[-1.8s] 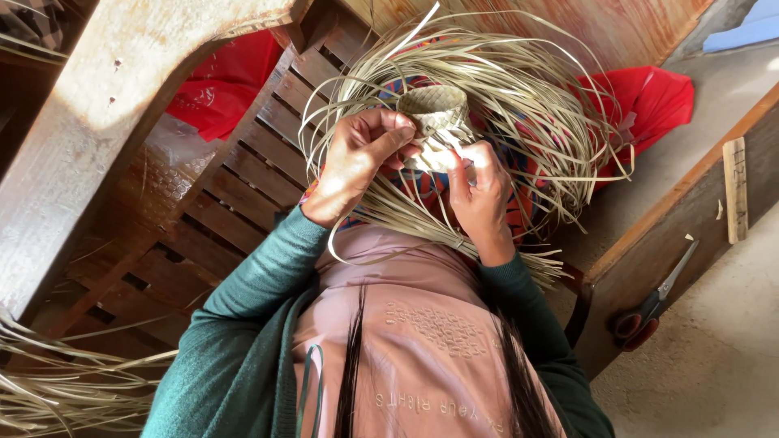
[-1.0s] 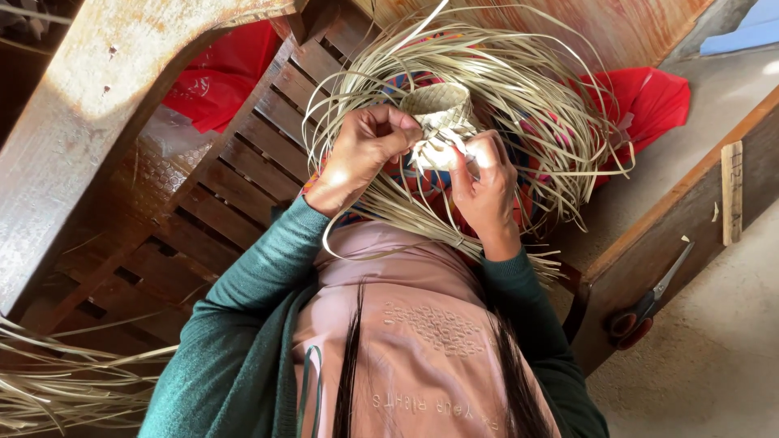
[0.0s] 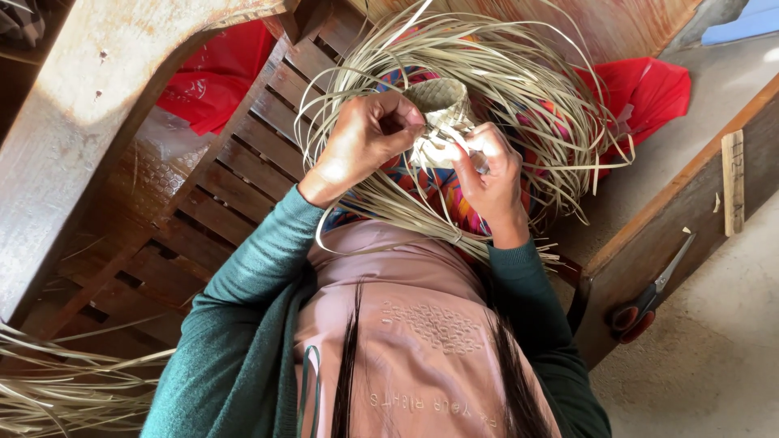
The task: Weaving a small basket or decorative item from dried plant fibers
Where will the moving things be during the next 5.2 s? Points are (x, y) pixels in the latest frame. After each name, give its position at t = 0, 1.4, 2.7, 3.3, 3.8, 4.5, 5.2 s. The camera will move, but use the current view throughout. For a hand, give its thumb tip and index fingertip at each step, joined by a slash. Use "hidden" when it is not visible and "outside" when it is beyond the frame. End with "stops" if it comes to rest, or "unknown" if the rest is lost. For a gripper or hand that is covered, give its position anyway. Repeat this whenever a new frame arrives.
small woven palm basket: (439, 119) (439, 123) (451, 126) (470, 120) (452, 120) (471, 126) (462, 127)
small metal weaving tool with white grip: (475, 156) (477, 162) (535, 178) (475, 189) (478, 201) (517, 187) (519, 177)
left hand: (420, 131)/(420, 123) (428, 133)/(423, 135) (437, 116)/(447, 102) (452, 150)/(450, 95) (459, 178)/(477, 135) (452, 168)/(456, 146) (451, 170)/(462, 160)
right hand: (453, 145)/(467, 152) (453, 153)/(467, 156) (505, 152)/(507, 153) (464, 158)/(464, 153) (485, 165)/(485, 163) (481, 160)/(487, 150) (508, 162)/(509, 163)

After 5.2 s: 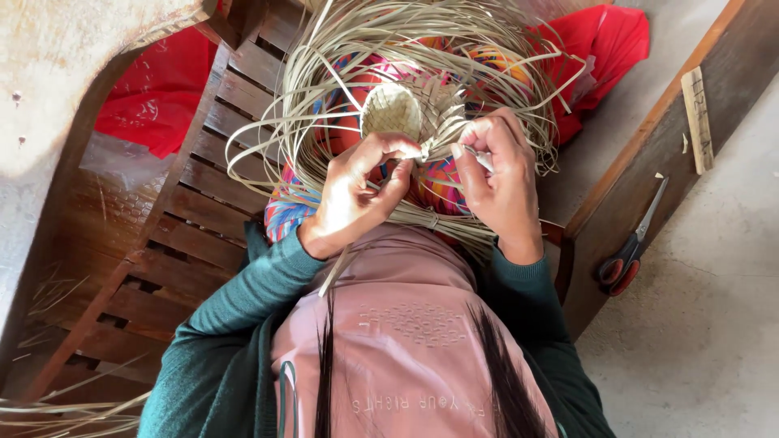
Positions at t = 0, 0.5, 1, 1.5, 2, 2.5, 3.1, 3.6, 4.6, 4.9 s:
small woven palm basket: (411, 116) (407, 115) (408, 110) (394, 98) (393, 100) (390, 105) (389, 90) (406, 124) (412, 174) (420, 152)
small metal weaving tool with white grip: (478, 157) (460, 159) (468, 151) (468, 127) (466, 125) hidden hidden (460, 163) hidden hidden
left hand: (408, 162)/(416, 150) (400, 147)/(398, 141) (410, 153)/(398, 126) (391, 133)/(393, 111) (398, 129)/(392, 115) (401, 108)/(383, 114) (397, 117)/(381, 124) (413, 147)/(394, 158) (407, 178)/(414, 177) (412, 155)/(423, 150)
right hand: (465, 143)/(465, 144) (444, 147)/(444, 152) (428, 142)/(437, 142) (419, 129)/(433, 135) (427, 121)/(431, 123) (435, 123)/(430, 115) (433, 125)/(421, 109) (439, 153)/(443, 154) (447, 193)/(434, 200) (442, 179)/(429, 178)

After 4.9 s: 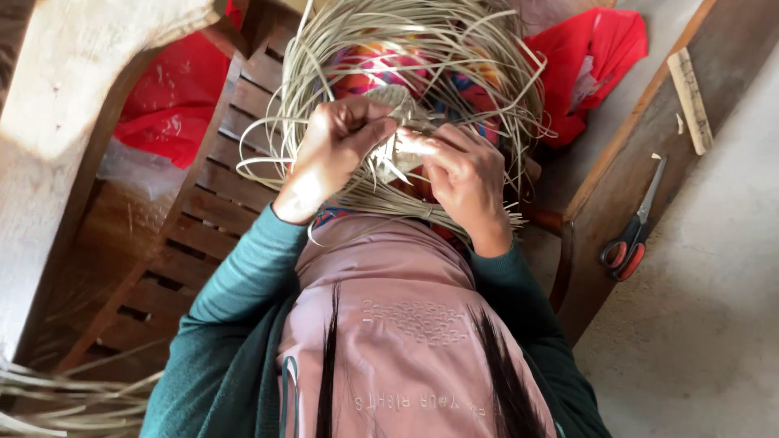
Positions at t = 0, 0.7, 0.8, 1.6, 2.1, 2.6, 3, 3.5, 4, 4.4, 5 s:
small woven palm basket: (399, 124) (375, 94) (364, 86) (384, 108) (381, 109) (375, 110) stops
left hand: (391, 126)/(401, 122) (360, 116)/(370, 88) (386, 106)/(386, 89) (385, 105)/(374, 67) (379, 109)/(366, 96) (356, 99)/(351, 98) (353, 109)/(339, 93) (352, 117)/(350, 116) (353, 119)/(352, 122) (353, 118)/(354, 123) (353, 127)/(350, 131)
right hand: (422, 150)/(408, 148) (404, 111)/(391, 102) (400, 114)/(387, 107) (412, 144)/(385, 117) (406, 142)/(389, 120) (398, 144)/(379, 118) (398, 139)/(378, 114) (395, 147)/(375, 121) (394, 145)/(373, 120) (396, 145)/(378, 130) (390, 143)/(373, 118)

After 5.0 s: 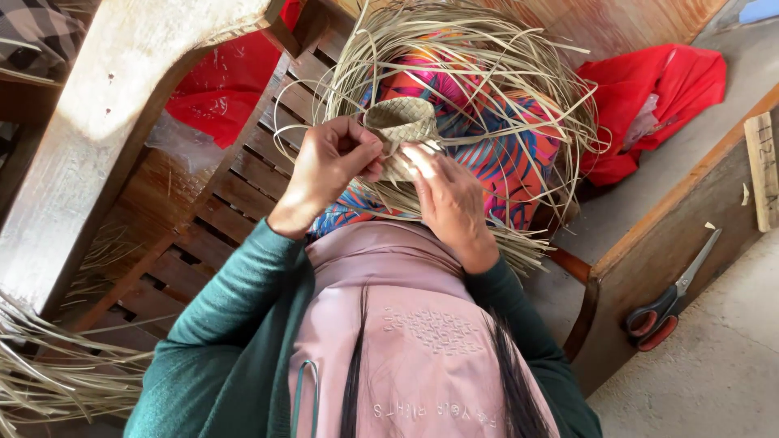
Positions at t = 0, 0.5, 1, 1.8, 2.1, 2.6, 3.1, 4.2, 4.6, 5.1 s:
small woven palm basket: (402, 134) (404, 127) (400, 122) (391, 133) (386, 132) (393, 129) (394, 122) (385, 105) (384, 98) (387, 86)
small metal weaving tool with white grip: hidden hidden (437, 161) (414, 184) (408, 185) hidden hidden hidden hidden hidden
left hand: (381, 147)/(378, 149) (394, 154)/(392, 150) (385, 147)/(387, 146) (370, 160)/(370, 160) (366, 158)/(366, 160) (377, 157)/(377, 145) (380, 159)/(377, 138) (375, 139)/(360, 99) (373, 136)/(374, 109) (379, 124)/(351, 102)
right hand: (415, 170)/(402, 143) (414, 166)/(424, 145) (423, 143)/(416, 143) (394, 196)/(419, 178) (399, 186)/(407, 175) (412, 176)/(416, 172) (410, 168)/(414, 168) (403, 147)/(402, 147) (405, 142)/(405, 145) (406, 125)/(415, 117)

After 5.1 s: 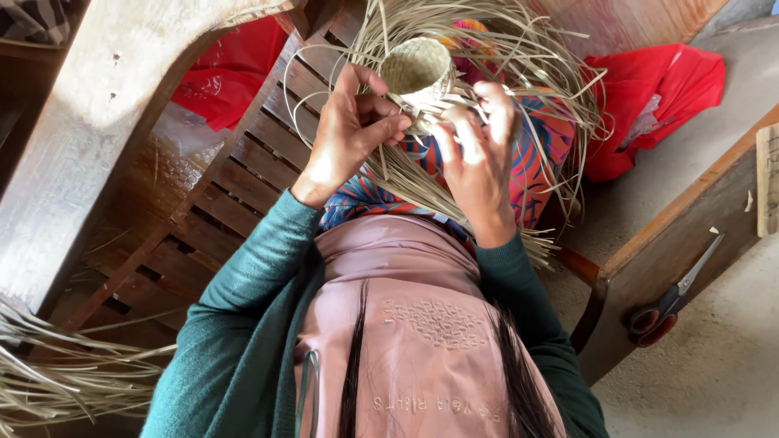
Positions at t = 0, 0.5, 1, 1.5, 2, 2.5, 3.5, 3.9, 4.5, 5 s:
small woven palm basket: (420, 80) (428, 82) (424, 73) (422, 77) (422, 80) (424, 89) (426, 75) (426, 78) (426, 74) (414, 59)
small metal weaving tool with white grip: hidden hidden (428, 141) (428, 141) (426, 146) (421, 144) (434, 128) (432, 127) (444, 128) (440, 115)
left hand: (409, 120)/(380, 96) (414, 127)/(407, 129) (404, 115)/(409, 101) (402, 127)/(395, 119) (402, 119)/(398, 113) (404, 124)/(400, 115) (406, 118)/(404, 110) (402, 115)/(401, 117) (404, 113)/(396, 117) (398, 96)/(391, 102)
right hand: (438, 122)/(447, 114) (431, 116)/(423, 124) (438, 99)/(433, 87) (435, 98)/(430, 94) (430, 116)/(440, 90) (413, 148)/(427, 146) (436, 132)/(431, 126) (432, 132)/(430, 127) (437, 129)/(463, 86) (432, 113)/(449, 68)

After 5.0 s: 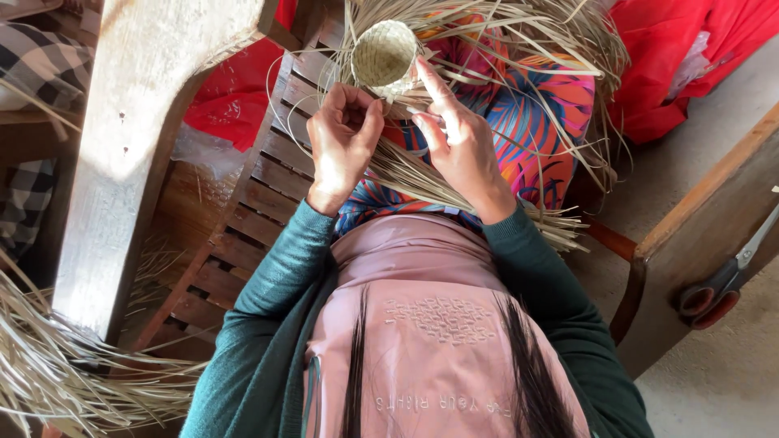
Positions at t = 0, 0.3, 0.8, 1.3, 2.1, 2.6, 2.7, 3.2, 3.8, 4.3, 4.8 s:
small woven palm basket: (387, 63) (387, 65) (387, 65) (381, 71) (462, 57) (498, 79) (502, 78) (504, 73) (503, 70) (514, 83) (493, 98)
small metal weaving tool with white grip: (424, 114) (422, 115) (427, 118) (419, 124) (483, 146) (530, 159) (538, 162) (548, 158) (569, 134) (576, 167) (546, 182)
left hand: (378, 103)/(371, 111) (379, 106)/(371, 113) (387, 112)/(382, 113) (382, 114)/(382, 105) (439, 107)/(433, 103) (484, 139)/(487, 130) (488, 147)/(488, 137) (491, 146)/(492, 129) (496, 171)/(512, 161) (500, 155)/(502, 132) (492, 164)/(489, 164)
right hand: (417, 113)/(423, 65) (415, 114)/(420, 66) (424, 119)/(422, 68) (425, 129)/(405, 80) (443, 132)/(469, 125) (495, 144)/(511, 142) (510, 149)/(520, 149) (526, 152)/(529, 146) (523, 155)/(517, 145) (532, 156)/(540, 146) (518, 155)/(527, 155)

